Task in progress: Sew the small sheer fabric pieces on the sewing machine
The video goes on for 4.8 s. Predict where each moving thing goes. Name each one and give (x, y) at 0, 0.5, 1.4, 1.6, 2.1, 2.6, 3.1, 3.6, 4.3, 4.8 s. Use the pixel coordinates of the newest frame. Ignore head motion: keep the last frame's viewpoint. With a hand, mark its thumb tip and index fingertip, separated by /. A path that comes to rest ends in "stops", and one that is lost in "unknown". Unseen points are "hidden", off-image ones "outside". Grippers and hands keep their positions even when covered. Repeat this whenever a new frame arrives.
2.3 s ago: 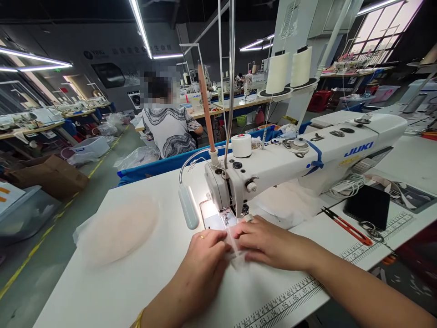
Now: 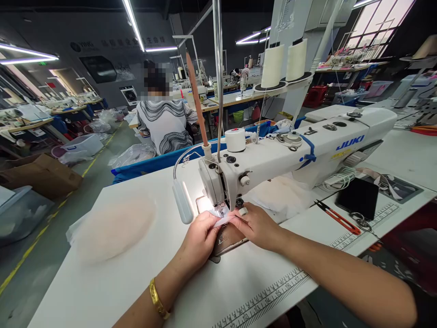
sheer pale pink fabric piece: (223, 219) (229, 231) (225, 226) (224, 224) (223, 219) (222, 231) (227, 232) (226, 228) (227, 231) (224, 225)
left hand: (219, 222)/(225, 229) (220, 241)/(233, 247) (215, 230)/(225, 235) (214, 227)/(223, 232) (216, 224)/(222, 224) (227, 246)/(221, 250) (224, 239)/(229, 243) (218, 230)/(228, 231) (219, 238)/(230, 245) (215, 232)/(226, 235)
right hand: (230, 216)/(227, 222) (234, 245)/(239, 244) (234, 229)/(233, 230) (234, 227)/(230, 223) (232, 222)/(225, 215) (236, 234)/(225, 235) (239, 235)/(239, 241) (241, 229)/(231, 232) (239, 232)/(236, 239) (241, 229)/(234, 234)

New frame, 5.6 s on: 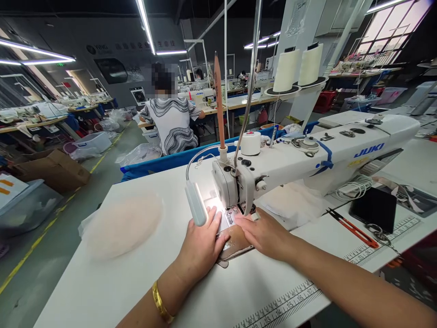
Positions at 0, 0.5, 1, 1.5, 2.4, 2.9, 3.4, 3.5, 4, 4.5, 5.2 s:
sheer pale pink fabric piece: (226, 221) (217, 250) (223, 249) (233, 244) (234, 239) (234, 240) (269, 303) (292, 320) (252, 262) (245, 256) (242, 246)
left hand: (224, 232)/(222, 218) (204, 233)/(201, 232) (209, 229)/(208, 238) (227, 242)/(231, 225) (225, 236)/(234, 233) (223, 234)/(232, 237) (254, 280)/(259, 288) (262, 281)/(263, 291) (233, 239)/(238, 247) (231, 237)/(238, 236) (229, 235)/(237, 229)
right hand: (248, 227)/(233, 225) (238, 269)/(223, 273) (240, 264)/(235, 262) (238, 234)/(238, 241) (238, 238)/(242, 246) (238, 239)/(236, 239) (268, 284)/(271, 286) (270, 280)/(275, 285) (241, 229)/(241, 230) (244, 232)/(239, 234) (243, 229)/(238, 226)

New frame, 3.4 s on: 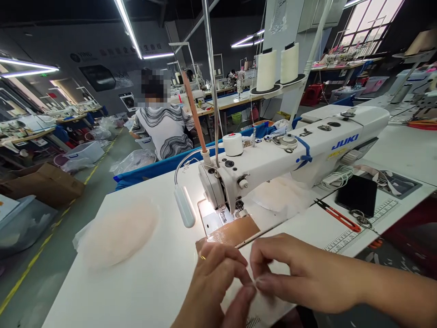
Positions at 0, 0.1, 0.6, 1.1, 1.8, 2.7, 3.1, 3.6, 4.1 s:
sheer pale pink fabric piece: (255, 293) (276, 306) (245, 257) (239, 253) (236, 243) (229, 229) (232, 237) (230, 234) (228, 227)
left hand: (242, 274)/(247, 280) (249, 274)/(251, 283) (226, 237)/(232, 245) (224, 235)/(231, 234) (223, 234)/(230, 227) (221, 229)/(225, 237) (223, 235)/(234, 240) (221, 232)/(231, 237) (218, 227)/(226, 231)
right hand: (253, 276)/(257, 278) (257, 272)/(261, 276) (234, 227)/(235, 228) (238, 230)/(233, 232) (236, 227)/(231, 224) (233, 225)/(243, 236) (236, 249)/(242, 244) (235, 240)/(237, 238) (234, 234)/(237, 232)

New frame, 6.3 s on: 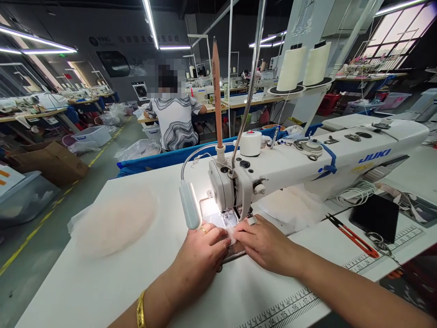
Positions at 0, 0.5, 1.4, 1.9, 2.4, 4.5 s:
sheer pale pink fabric piece: (231, 236) (230, 234) (225, 224) (190, 260) (111, 285) hidden
left hand: (218, 245)/(232, 248) (214, 246)/(231, 245) (216, 226)/(224, 227) (176, 270)/(182, 275) (65, 251)/(87, 247) unknown
right hand: (246, 240)/(236, 243) (245, 237)/(234, 237) (240, 227)/(230, 222) (206, 278)/(197, 240) (114, 307)/(143, 272) (281, 278)/(263, 267)

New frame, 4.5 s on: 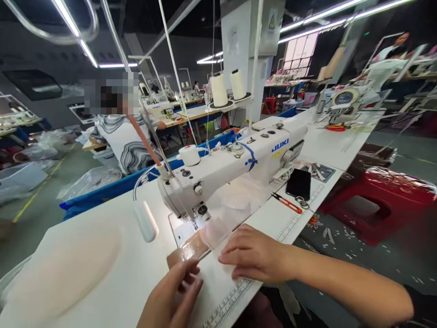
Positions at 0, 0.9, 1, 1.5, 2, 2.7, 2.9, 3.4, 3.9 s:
sheer pale pink fabric piece: (220, 233) (209, 264) (204, 261) (211, 254) (194, 259) (208, 273) stops
right hand: (235, 259)/(222, 256) (215, 243)/(223, 246) (220, 241)/(226, 243) (230, 249)/(220, 244) (193, 250)/(196, 246) (196, 247)/(200, 247) (198, 247)/(202, 248) stops

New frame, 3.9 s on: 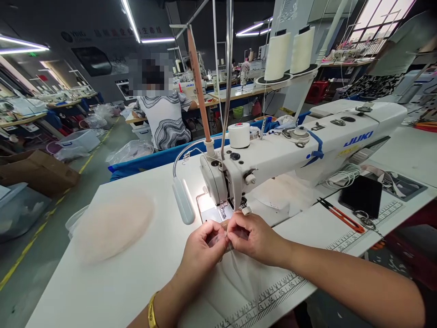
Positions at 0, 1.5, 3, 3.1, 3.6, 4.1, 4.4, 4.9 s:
sheer pale pink fabric piece: (236, 266) (236, 265) (238, 263) (238, 262) (236, 258) (236, 253) (235, 247) (225, 226)
left hand: (232, 235)/(223, 240) (231, 233)/(222, 240) (222, 230)/(228, 237) (223, 232)/(230, 239) (222, 233)/(228, 231) (223, 232)/(227, 224) (231, 257)/(232, 231) (217, 236)/(219, 235)
right hand: (230, 236)/(232, 239) (229, 234)/(232, 238) (231, 222)/(233, 228) (231, 221)/(232, 226) (236, 223)/(233, 229) (237, 219)/(234, 224) (236, 236)/(236, 232) (234, 220)/(234, 228)

